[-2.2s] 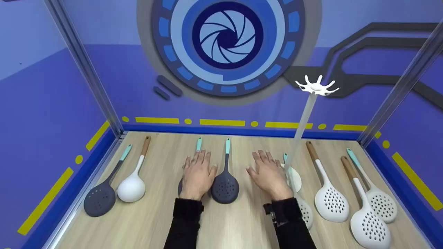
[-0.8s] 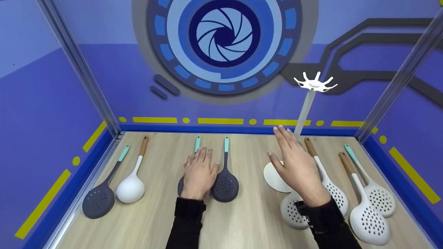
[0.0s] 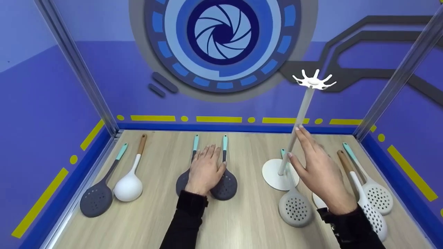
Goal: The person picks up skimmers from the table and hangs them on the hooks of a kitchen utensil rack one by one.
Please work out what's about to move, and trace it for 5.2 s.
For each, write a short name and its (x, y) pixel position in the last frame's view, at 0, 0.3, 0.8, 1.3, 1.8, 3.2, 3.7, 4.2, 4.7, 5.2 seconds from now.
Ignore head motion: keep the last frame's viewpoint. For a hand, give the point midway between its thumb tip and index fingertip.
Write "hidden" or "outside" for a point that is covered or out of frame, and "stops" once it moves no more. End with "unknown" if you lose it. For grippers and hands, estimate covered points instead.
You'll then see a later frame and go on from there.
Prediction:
white utensil rack: (296, 129) (296, 129) (296, 129) (296, 129) (296, 129) (290, 130) (282, 129) (274, 129) stops
dark skimmer with teal handle: (225, 172) (225, 172) (225, 172) (225, 172) (225, 170) (223, 169) (222, 165) (222, 161) (224, 152) (226, 143)
left hand: (225, 157) (224, 154) (226, 149) (230, 149) (231, 155) (225, 160) (224, 156) (225, 151) (228, 143) (231, 132)
right hand: (294, 143) (302, 142) (297, 146) (290, 148) (287, 150) (283, 151) (275, 150) (267, 151) (266, 154) (266, 155)

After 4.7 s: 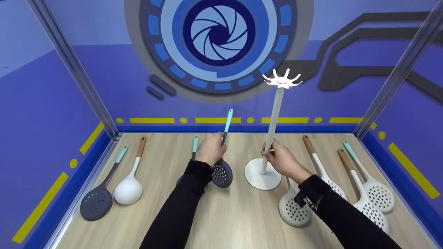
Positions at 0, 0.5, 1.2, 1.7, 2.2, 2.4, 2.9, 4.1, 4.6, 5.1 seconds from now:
dark skimmer with teal handle: (223, 153) (225, 144) (231, 126) (237, 114) (240, 112) (240, 112) (240, 113) (251, 117) (255, 118) (257, 120)
left hand: (227, 144) (230, 132) (237, 118) (243, 109) (247, 108) (247, 108) (248, 111) (256, 117) (256, 121) (258, 124)

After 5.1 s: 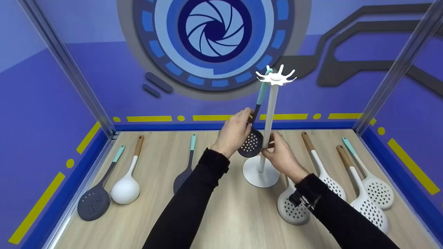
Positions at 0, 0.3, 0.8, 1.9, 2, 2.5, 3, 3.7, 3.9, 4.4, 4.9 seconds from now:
dark skimmer with teal handle: (189, 168) (189, 168) (189, 168) (189, 168) (189, 168) (190, 170) (190, 170) (191, 168) (193, 166) (196, 162) (201, 156)
left hand: (255, 121) (252, 124) (239, 129) (208, 144) (205, 145) (194, 162) (192, 168) (194, 164) (196, 162) (201, 157) (206, 150)

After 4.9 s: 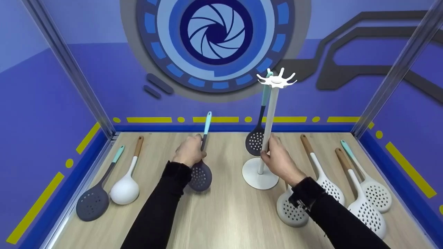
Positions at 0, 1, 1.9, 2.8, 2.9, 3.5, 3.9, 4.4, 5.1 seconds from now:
dark skimmer with teal handle: (201, 157) (214, 131) (221, 121) (230, 117) (231, 117) (233, 119) (234, 119) (236, 122) (240, 122)
left hand: (205, 152) (218, 131) (224, 122) (234, 120) (234, 120) (237, 121) (238, 122) (240, 123) (242, 125)

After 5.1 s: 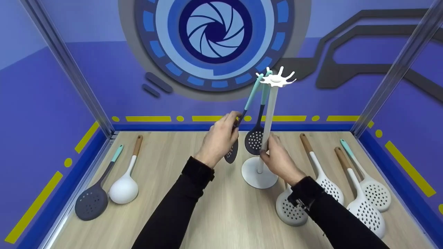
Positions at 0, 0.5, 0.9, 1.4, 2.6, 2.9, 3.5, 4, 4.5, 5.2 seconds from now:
dark skimmer with teal handle: (239, 121) (241, 121) (243, 122) (245, 121) (250, 121) stops
left hand: (242, 124) (243, 126) (243, 129) (244, 131) (234, 138) (230, 140) (221, 145) (208, 145) (197, 145) (185, 147)

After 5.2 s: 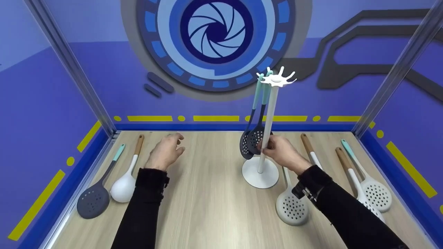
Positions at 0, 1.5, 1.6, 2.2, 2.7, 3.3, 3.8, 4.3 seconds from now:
left hand: (186, 146) (158, 153) (156, 154) (146, 162) (144, 160) (141, 162) stops

